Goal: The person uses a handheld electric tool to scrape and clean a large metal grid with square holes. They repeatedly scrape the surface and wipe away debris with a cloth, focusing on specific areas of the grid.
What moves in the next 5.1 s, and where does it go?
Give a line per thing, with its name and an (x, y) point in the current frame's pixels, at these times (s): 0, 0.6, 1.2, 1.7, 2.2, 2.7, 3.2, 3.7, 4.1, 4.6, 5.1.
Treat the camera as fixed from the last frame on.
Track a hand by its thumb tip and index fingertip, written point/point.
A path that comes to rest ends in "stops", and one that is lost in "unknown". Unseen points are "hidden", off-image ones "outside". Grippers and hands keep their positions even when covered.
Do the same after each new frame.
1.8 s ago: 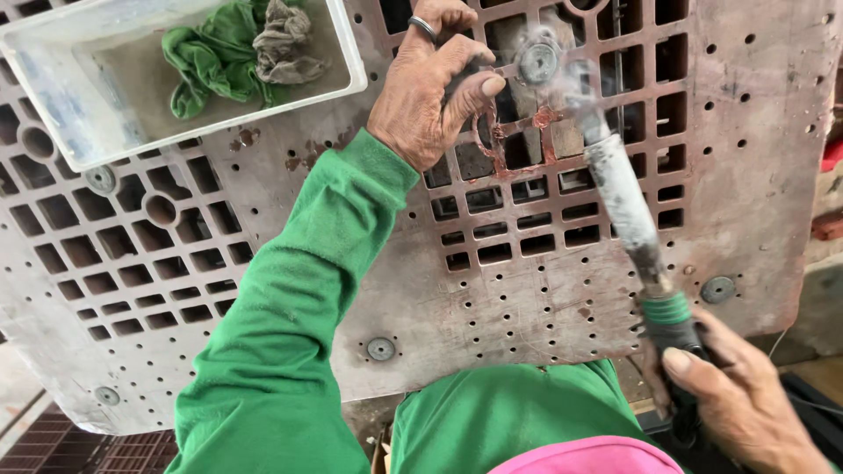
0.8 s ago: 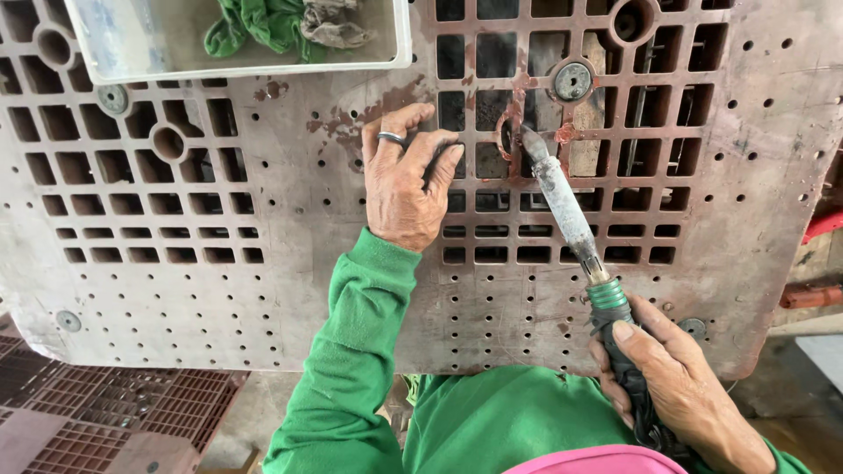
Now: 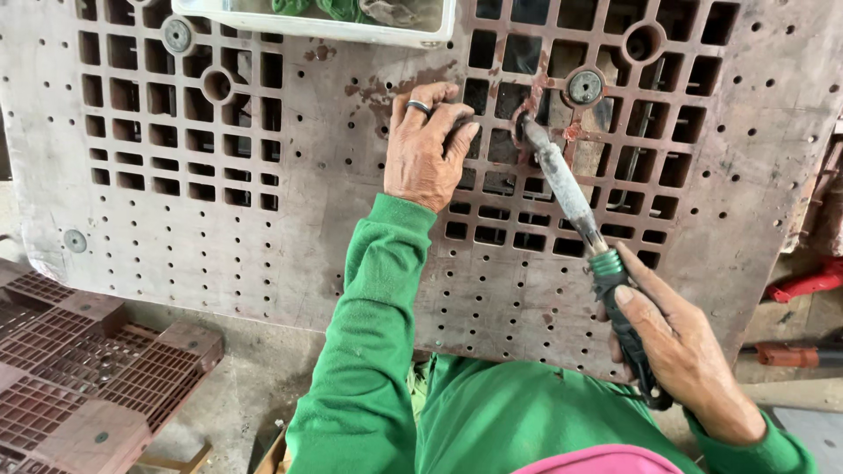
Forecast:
green-handled soldering iron: (593, 237) (637, 223) (675, 199) (657, 199) (656, 200) (652, 214) (626, 247) (623, 237) (627, 231) (645, 183) (659, 180)
left hand: (473, 124)/(466, 111) (544, 186)/(478, 117) (545, 192)/(479, 115) (539, 236)/(502, 186) (534, 234)/(501, 184) (522, 207)/(494, 169) (532, 59)/(539, 16) (534, 62)/(541, 27) stops
right hand: (621, 289)/(616, 242) (682, 279)/(679, 229) (732, 251)/(727, 195) (714, 255)/(705, 203) (709, 257)/(707, 208) (700, 269)/(692, 220) (666, 304)/(660, 255) (656, 290)/(654, 246) (655, 279)/(658, 236) (680, 236)/(682, 194) (701, 231)/(701, 186)

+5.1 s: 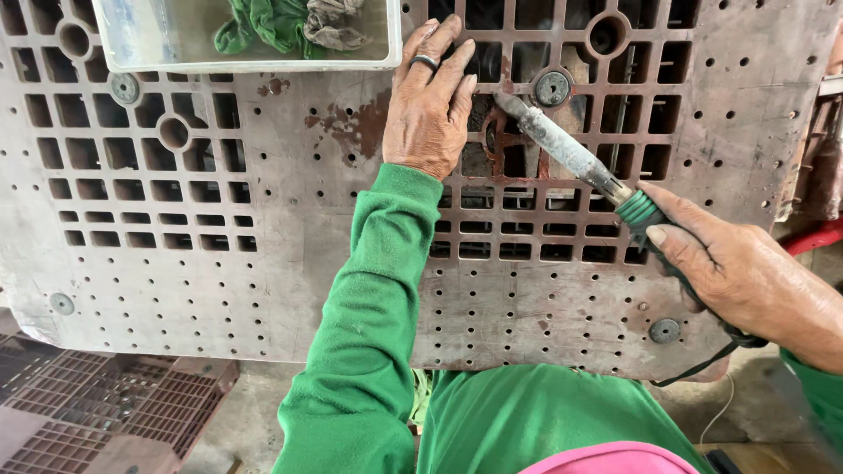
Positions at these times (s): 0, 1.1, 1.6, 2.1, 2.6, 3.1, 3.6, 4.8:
green-handled soldering iron: (611, 186) (624, 180) (624, 180) (627, 174) (619, 173) (602, 193) (603, 205) (609, 266)
right hand: (655, 236)/(654, 188) (675, 224)/(667, 172) (673, 229)/(671, 180) (682, 226)/(676, 172) (657, 226)/(662, 180) (646, 232)/(646, 181) (643, 252)/(645, 205) (634, 346)/(655, 279)

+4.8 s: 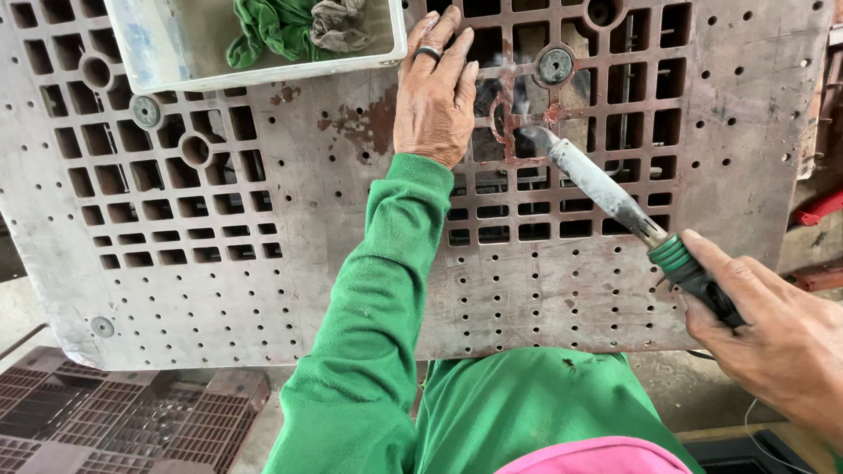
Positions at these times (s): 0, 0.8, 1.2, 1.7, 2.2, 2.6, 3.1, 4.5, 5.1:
green-handled soldering iron: (644, 228) (608, 213) (599, 204) (633, 227) (598, 232) (590, 229) (583, 242) (593, 259) (644, 228)
left hand: (473, 66)/(469, 31) (473, 64)/(469, 30) (476, 61)/(471, 28) (478, 63)/(476, 28) (483, 64)/(480, 29) (482, 66)/(480, 29) (482, 65)/(480, 30) (482, 61)/(480, 25) (333, 69)/(332, 29)
right hand: (682, 307)/(696, 234) (660, 296)/(637, 227) (665, 296)/(638, 215) (666, 318)/(681, 238) (630, 305)/(630, 259) (618, 305)/(623, 253) (615, 313)/(620, 268) (618, 325)/(622, 278) (643, 298)/(651, 272)

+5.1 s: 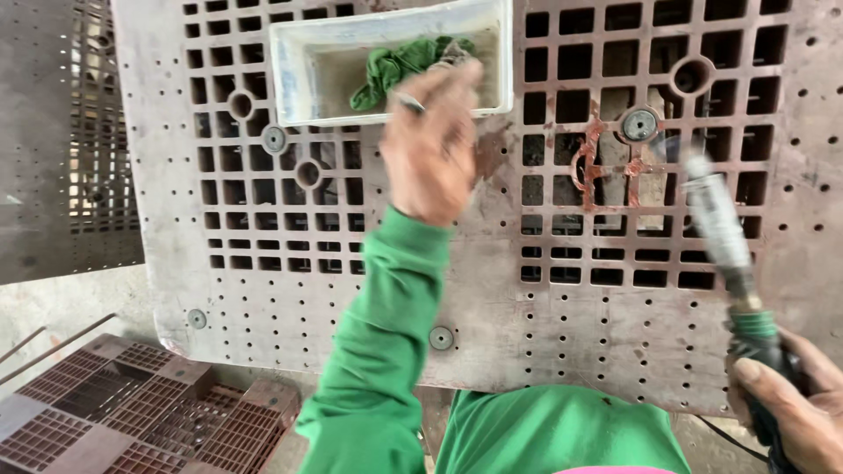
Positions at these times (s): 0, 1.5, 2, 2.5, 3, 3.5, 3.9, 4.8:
green-handled soldering iron: (740, 284) (804, 256) (803, 256) (811, 255) (815, 248) (807, 247) outside (827, 190)
grey rag: (456, 55) (399, 4) (589, 135) (612, 164) (632, 164) (642, 147) (597, 194) (596, 221)
left hand: (466, 111)/(475, 80) (416, 24)/(408, 17) (579, 149)/(603, 104) (605, 174)/(610, 151) (627, 175)/(633, 149) (649, 152)/(636, 146) (609, 200)/(587, 175) (607, 225)/(588, 202)
right hand: (740, 357)/(748, 333) (760, 308)/(775, 283) (761, 312)/(783, 284) (770, 315)/(791, 283) (787, 313)/(803, 272) (823, 329)/(796, 290) outside outside

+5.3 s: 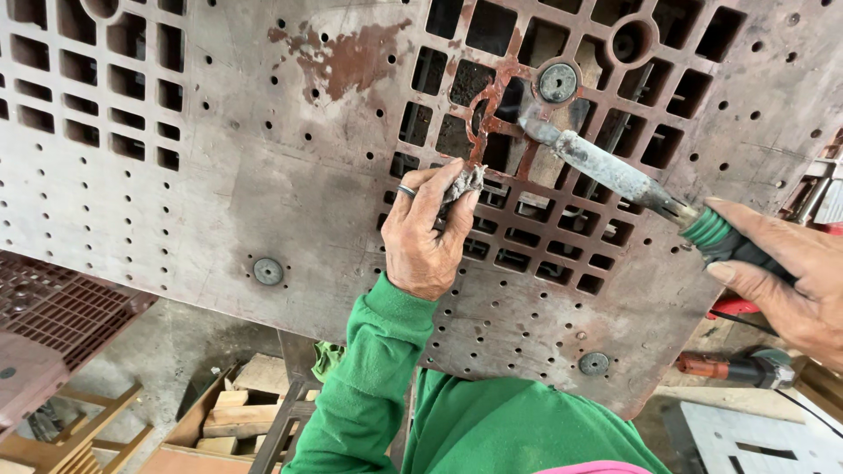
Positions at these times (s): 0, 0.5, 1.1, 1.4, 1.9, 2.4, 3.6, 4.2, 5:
green-handled soldering iron: (674, 208) (644, 241) (604, 258) (582, 278) (546, 274) (534, 286) (534, 294) (537, 283) (556, 281)
grey rag: (464, 183) (466, 188) (477, 195) (473, 203) (467, 210) stops
left hand: (471, 195)/(456, 161) (472, 197)/(458, 164) (477, 209)/(473, 177) (474, 215)/(473, 183) (468, 224)/(471, 191) (464, 226)/(466, 192) stops
right hand: (714, 268)/(718, 205) (679, 321)/(697, 252) (604, 332)/(648, 271) (577, 350)/(622, 300) (533, 348)/(584, 298) (518, 359)/(569, 314) (521, 360)/(570, 314) (519, 361)/(571, 311) (541, 347)/(592, 303)

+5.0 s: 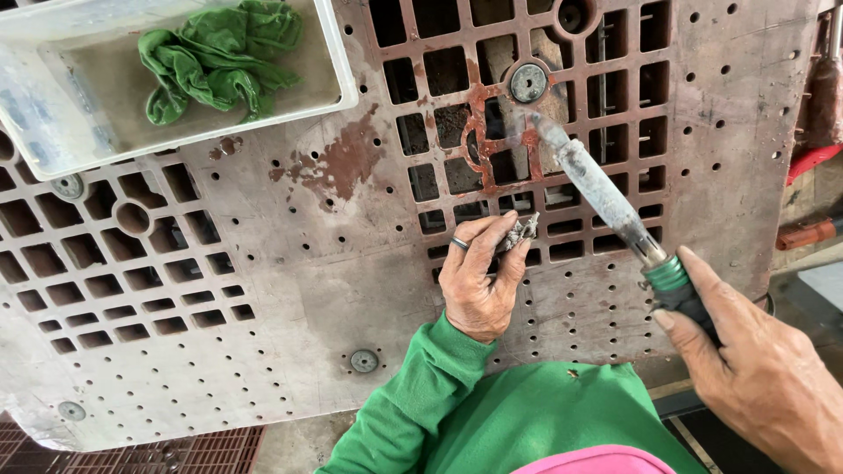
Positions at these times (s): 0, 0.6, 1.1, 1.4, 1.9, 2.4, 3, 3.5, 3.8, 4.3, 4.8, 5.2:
green-handled soldering iron: (644, 245) (617, 265) (660, 225) (694, 177) (711, 161) (709, 136) (679, 78) (780, 133) (762, 158) (747, 158) (661, 169) (651, 170)
grey rag: (519, 230) (518, 234) (524, 228) (530, 217) (531, 205) (532, 203) (533, 202) (564, 90) (573, 106) (577, 101) (470, 227) (466, 229)
left hand: (526, 245)/(512, 215) (526, 247)/(509, 219) (530, 239)/(512, 214) (540, 225)/(519, 201) (543, 212)/(518, 192) (544, 212)/(517, 192) (545, 209)/(517, 186) (564, 83)/(544, 84) (575, 109)/(560, 97) (571, 114)/(568, 96) (469, 224)/(458, 222) (474, 225)/(456, 222)
right hand: (667, 316)/(694, 248) (640, 344)/(667, 273) (692, 297)/(715, 226) (741, 232)/(736, 161) (776, 209)/(759, 134) (775, 189)/(759, 115) (725, 88)/(789, 96) (827, 204)/(826, 139) (795, 230)/(809, 160) (780, 240)/(767, 171) (716, 228)/(704, 156) (715, 228)/(696, 155)

